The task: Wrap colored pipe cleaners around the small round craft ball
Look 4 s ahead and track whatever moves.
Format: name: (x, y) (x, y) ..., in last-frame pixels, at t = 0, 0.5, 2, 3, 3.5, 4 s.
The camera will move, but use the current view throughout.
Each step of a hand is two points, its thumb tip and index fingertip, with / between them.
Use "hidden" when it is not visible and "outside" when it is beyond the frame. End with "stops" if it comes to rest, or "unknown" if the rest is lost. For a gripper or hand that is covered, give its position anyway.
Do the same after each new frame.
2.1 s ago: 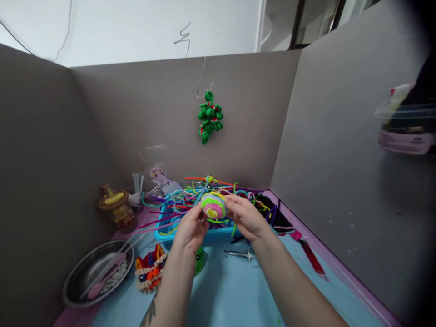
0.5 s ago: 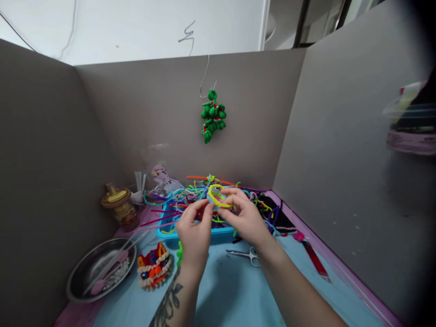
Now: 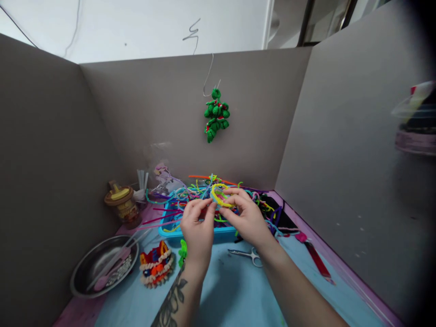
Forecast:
multicolored striped pipe cleaner ball: (219, 197) (222, 196) (216, 201) (224, 198) (226, 200) (214, 206)
left hand: (213, 204)/(213, 202) (219, 208)/(222, 202) (225, 212)/(213, 188) (215, 210)/(217, 198) (215, 212)/(219, 200) (223, 217)/(212, 187)
right hand: (221, 208)/(223, 210) (224, 207)/(226, 210) (223, 206)/(223, 210) (224, 208)/(227, 215) (224, 211)/(227, 219) (223, 216)/(226, 221)

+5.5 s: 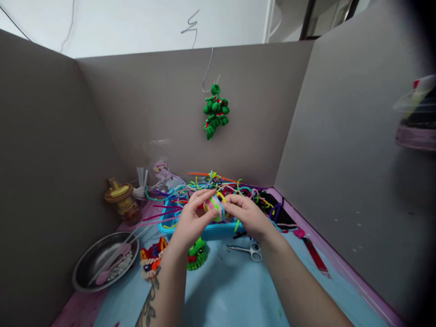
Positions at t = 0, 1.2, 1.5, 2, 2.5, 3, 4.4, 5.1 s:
multicolored striped pipe cleaner ball: (215, 208) (213, 209) (215, 211) (214, 208) (217, 205) (219, 199) (220, 213) (222, 212)
left hand: (218, 209)/(218, 192) (217, 207)/(214, 195) (222, 215)/(220, 198) (219, 211)/(216, 195) (221, 210)/(218, 191) (211, 200)/(208, 191) (216, 204)/(214, 212) (214, 205)/(215, 210)
right hand: (222, 205)/(228, 213) (219, 207)/(225, 203) (224, 209)/(229, 213) (225, 204)/(231, 199) (225, 201)/(235, 198) (223, 200)/(229, 193) (218, 205)/(224, 211) (220, 207)/(225, 213)

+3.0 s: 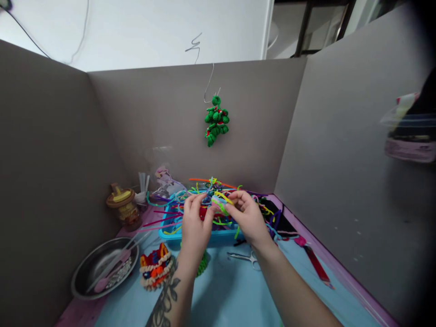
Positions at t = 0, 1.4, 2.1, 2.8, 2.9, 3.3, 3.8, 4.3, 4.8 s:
multicolored striped pipe cleaner ball: (220, 205) (220, 219) (222, 218) (216, 208) (216, 209) (214, 208) (216, 216) (220, 230) (221, 217)
left hand: (212, 206)/(209, 197) (217, 210)/(215, 218) (214, 211)/(216, 216) (222, 215)/(212, 193) (220, 213)/(213, 194) (221, 214)/(212, 196) (217, 220)/(211, 195) (217, 219)/(214, 226) (212, 209)/(210, 214)
right hand: (224, 206)/(229, 199) (219, 211)/(225, 217) (221, 213)/(225, 219) (226, 200)/(222, 207) (225, 204)/(223, 209) (222, 206)/(223, 212) (225, 210)/(229, 214) (222, 215)/(224, 219) (229, 213)/(222, 205)

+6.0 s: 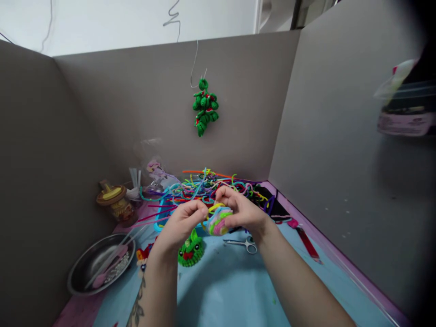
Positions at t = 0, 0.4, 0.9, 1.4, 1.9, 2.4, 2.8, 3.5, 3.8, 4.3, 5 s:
multicolored striped pipe cleaner ball: (219, 220) (171, 190) (149, 201) (157, 193) (192, 203) (204, 218) (202, 216) (210, 220) (193, 223) (201, 224) (216, 227)
light blue pipe cleaner: hidden hidden hidden hidden (251, 170) (221, 204) (224, 200) (219, 205) (259, 231) (259, 253) (262, 253)
left hand: (208, 210)/(205, 219) (157, 188)/(161, 188) (127, 199)/(137, 191) (148, 198)/(145, 195) (183, 194)/(183, 190) (197, 193)/(199, 196) (202, 196)/(199, 199) (210, 199)/(210, 208) (198, 202)/(189, 192) (218, 206)/(218, 202) (221, 209)/(222, 214)
right hand: (226, 227)/(218, 201) (247, 186)/(247, 188) (243, 210)/(239, 207) (253, 198)/(255, 201) (276, 172)/(275, 175) (236, 209)/(236, 216) (241, 204)/(243, 211) (224, 204)/(224, 210) (233, 198)/(236, 205) (224, 205)/(226, 213) (227, 202)/(227, 210)

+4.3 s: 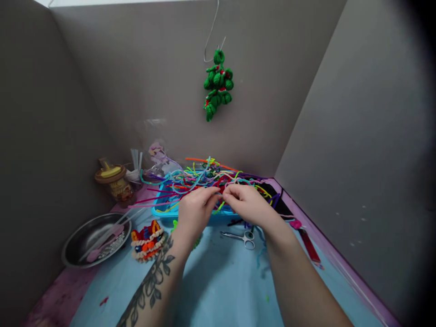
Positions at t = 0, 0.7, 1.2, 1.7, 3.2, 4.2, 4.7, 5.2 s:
multicolored striped pipe cleaner ball: (199, 213) (215, 217) (215, 215) (215, 214) hidden hidden (214, 210) (214, 211)
light blue pipe cleaner: (260, 250) (263, 251) (261, 245) (261, 246) (265, 266) (256, 260) (260, 255) (263, 263)
left hand: (219, 196)/(220, 191) (223, 199)/(223, 205) (220, 196)/(219, 187) (223, 197)/(223, 197) (215, 196)/(219, 192) (214, 195)/(218, 193) (214, 188)/(217, 191) (216, 198)/(221, 192)
right hand: (226, 196)/(228, 204) (230, 193)/(229, 201) (232, 190)/(234, 199) (232, 190)/(233, 199) (225, 193)/(227, 201) (225, 194)/(220, 198) (229, 193)/(225, 198) (226, 195)/(225, 202)

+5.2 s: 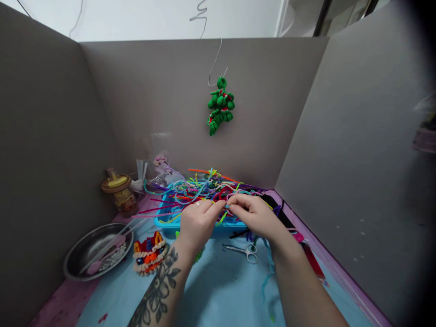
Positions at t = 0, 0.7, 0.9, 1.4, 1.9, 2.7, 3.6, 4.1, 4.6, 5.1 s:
multicolored striped pipe cleaner ball: (219, 222) (219, 224) (220, 225) (214, 220) (215, 224) (218, 204) (223, 209) (223, 214) (229, 271) (231, 272)
light blue pipe cleaner: (268, 276) (262, 269) (262, 269) (266, 272) (223, 205) (225, 197) (224, 197) (227, 204) (284, 273) (272, 262)
left hand: (220, 210)/(224, 203) (219, 199)/(216, 206) (217, 197)/(215, 199) (217, 205)/(221, 203) (219, 201)/(217, 209) (219, 200)/(208, 188) (225, 202)/(221, 196) (229, 210)/(222, 201) (235, 263)/(226, 250) (229, 265)/(224, 259)
right hand: (230, 207)/(229, 214) (229, 208)/(224, 213) (229, 208)/(224, 213) (230, 208)/(227, 214) (230, 203)/(226, 208) (227, 203)/(221, 205) (228, 198)/(229, 202) (234, 208)/(229, 211) (240, 261)/(240, 258) (239, 270)/(239, 268)

